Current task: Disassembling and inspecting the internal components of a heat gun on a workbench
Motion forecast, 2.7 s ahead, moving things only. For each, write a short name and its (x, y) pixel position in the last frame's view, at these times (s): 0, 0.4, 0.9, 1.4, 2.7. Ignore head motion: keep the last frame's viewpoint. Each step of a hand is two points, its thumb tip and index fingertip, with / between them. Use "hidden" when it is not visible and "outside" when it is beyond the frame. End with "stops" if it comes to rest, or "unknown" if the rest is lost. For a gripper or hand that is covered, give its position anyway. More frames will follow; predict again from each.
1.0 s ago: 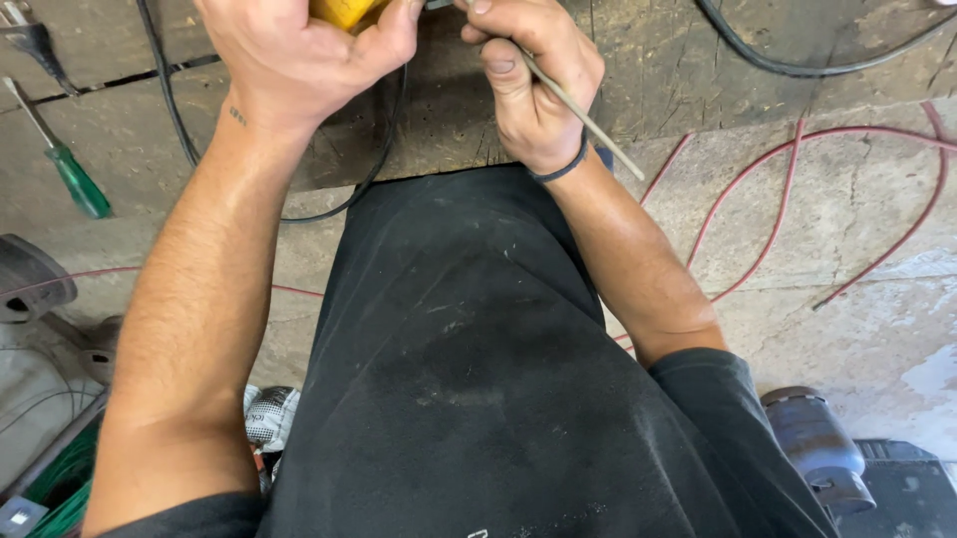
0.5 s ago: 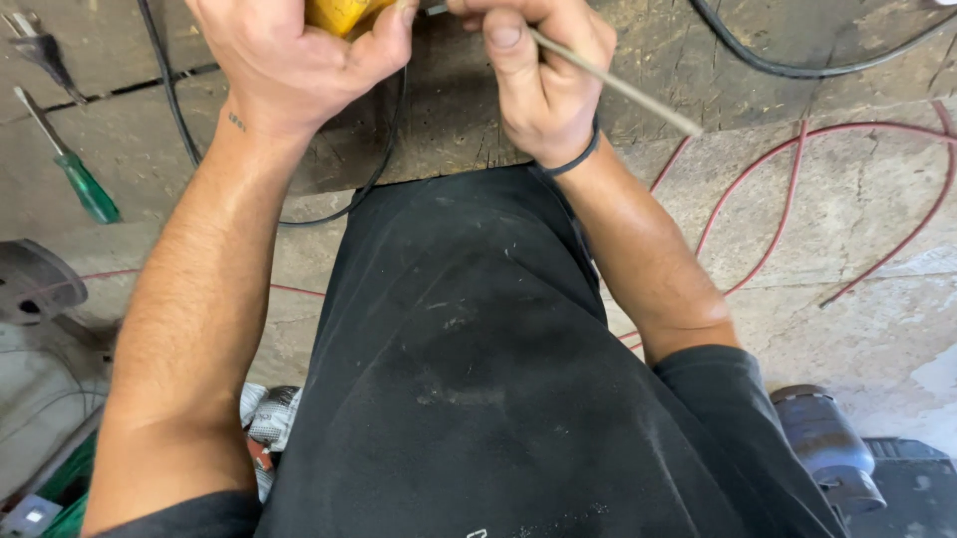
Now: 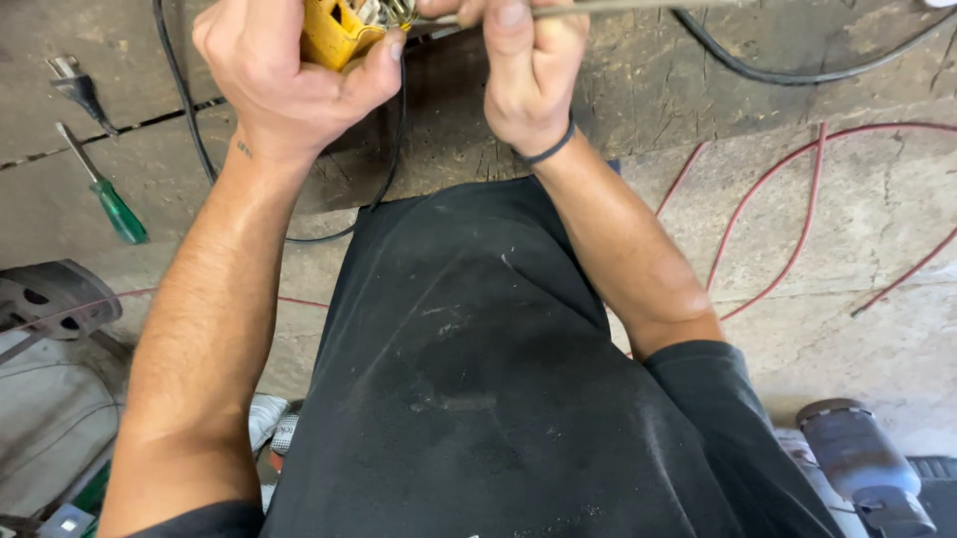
yellow heat gun: (350, 30) (339, 28) (338, 21) (354, 28) outside
thin metal rod: (558, 71) (558, 62) (582, 34) (616, 22) (559, 89)
left hand: (399, 35)/(306, 22) (391, 26)/(301, 25) (390, 24)/(303, 13) (401, 41)/(319, 9) (415, 18)/outside

